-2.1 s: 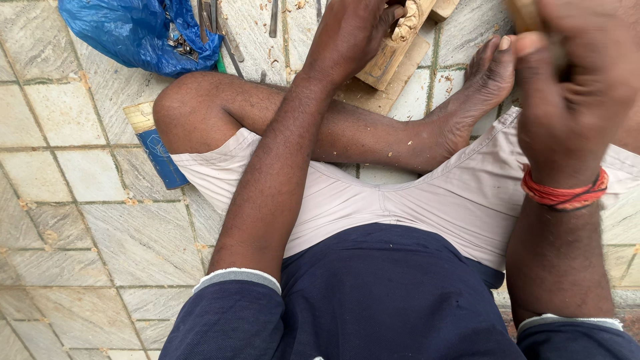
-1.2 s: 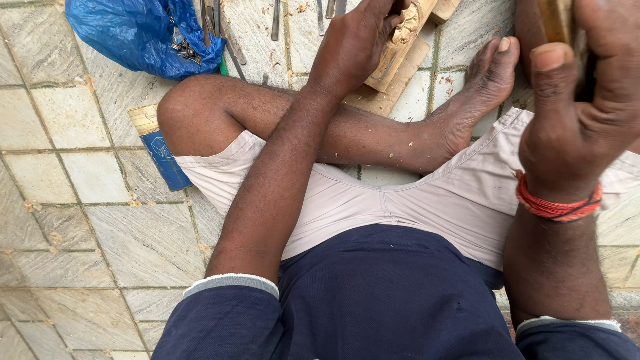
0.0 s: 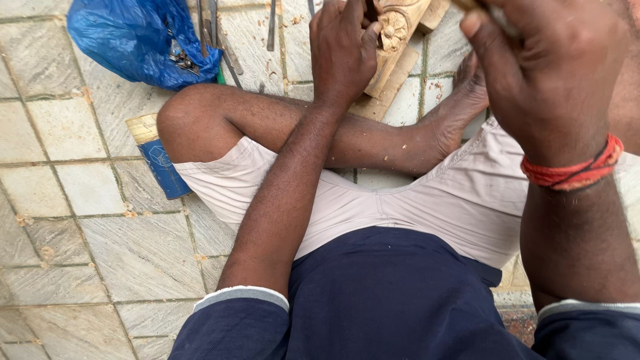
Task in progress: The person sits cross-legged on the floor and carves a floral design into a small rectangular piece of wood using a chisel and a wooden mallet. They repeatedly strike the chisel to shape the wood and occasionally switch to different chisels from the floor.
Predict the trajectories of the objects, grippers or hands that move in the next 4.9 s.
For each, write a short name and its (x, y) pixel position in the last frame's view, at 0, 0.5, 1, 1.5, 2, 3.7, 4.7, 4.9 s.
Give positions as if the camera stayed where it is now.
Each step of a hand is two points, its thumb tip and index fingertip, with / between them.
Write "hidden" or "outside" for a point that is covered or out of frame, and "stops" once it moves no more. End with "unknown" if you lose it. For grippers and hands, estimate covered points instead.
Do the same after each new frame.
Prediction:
wooden mallet stick: (485, 10) hidden hidden hidden hidden (565, 31) (604, 41) (576, 33)
dark steel chisel: (371, 10) (366, 10) (363, 13) (362, 12) (359, 9) hidden (335, 3) outside
left hand: (378, 22)/(369, 3) (371, 21)/(364, 12) (365, 25)/(358, 17) (368, 23)/(357, 17) (366, 27)/(359, 16) (426, 23)/(433, 8) (336, 19)/(334, 11) (291, 34)/(286, 31)
right hand: (483, 44)/(491, 33) (460, 7)/outside outside (460, 2)/(464, 1) outside (555, 41)/(556, 31) (595, 42)/(583, 52) (572, 41)/(569, 21)

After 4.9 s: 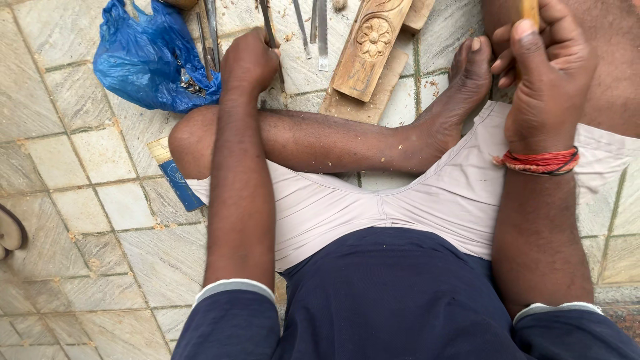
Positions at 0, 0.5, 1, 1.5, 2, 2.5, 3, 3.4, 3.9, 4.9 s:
wooden mallet stick: (529, 14) (499, 5) (497, 7) (498, 5) outside outside outside outside outside outside
flower-carved wood block: (373, 38) (373, 38) (373, 38) (373, 38) (367, 18) (359, 22) (364, 27) stops
wooden-handled brush with white tip: (339, 4) (339, 4) (339, 4) (339, 4) (339, 4) (339, 4) (339, 4) outside outside outside
left hand: (279, 52)/(274, 49) (278, 63)/(267, 64) (280, 67)/(271, 69) (320, 45)/(308, 37) (355, 73)/(333, 20) (363, 92)/(343, 46) outside outside (358, 16)/(357, 4) (346, 21)/(350, 13)
right hand: (524, 22)/(522, 4) (501, 25)/outside (498, 25)/outside (499, 22)/outside (496, 14)/outside (510, 8)/outside outside outside (526, 7)/outside (528, 15)/outside

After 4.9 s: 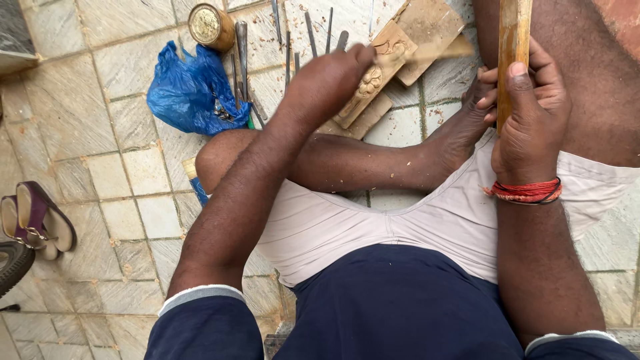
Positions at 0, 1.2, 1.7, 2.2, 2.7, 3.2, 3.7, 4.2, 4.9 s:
wooden mallet stick: (514, 42) (511, 42) (509, 40) (508, 32) (500, 23) (493, 29) (492, 35) (484, 47) (450, 61)
dark steel chisel: (297, 63) (297, 63) (297, 63) (297, 63) (297, 63) (297, 63) (297, 63) (362, 45) (363, 53)
wooden-handled brush with white tip: (415, 51) (384, 27) (369, 15) (265, 22) (306, 42) stops
left hand: (357, 66)/(361, 60) (376, 60)/(381, 49) (355, 46)/(361, 36) (286, 53)/(273, 42) (310, 33)/(298, 11) (291, 72)/(286, 76) (299, 78)/(291, 82) (378, 60)/(379, 45) (379, 62)/(376, 43)
right hand: (519, 64)/(515, 43) (515, 64)/(516, 40) (515, 62)/(513, 40) (509, 66)/(507, 42) (502, 68)/(500, 47) (494, 72)/(494, 47) (497, 70)/(495, 52) (486, 71)/(489, 50) (444, 91)/(464, 56)

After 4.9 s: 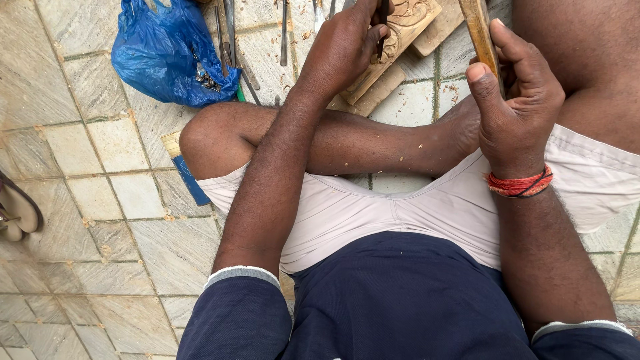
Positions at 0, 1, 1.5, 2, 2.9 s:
wooden mallet stick: (480, 34) (488, 36) (479, 38) (509, 33) (522, 31)
dark steel chisel: (383, 20) (401, 21) (438, 22) (437, 31) (342, 25)
left hand: (384, 31)/(381, 7) (389, 38)/(391, 27) (406, 37)/(411, 28) (405, 47)/(411, 39) (342, 30)/(338, 14)
right hand: (472, 69)/(495, 28) (474, 67)/(499, 25) (483, 63)/(503, 29) (514, 71)/(530, 36) (523, 60)/(532, 25)

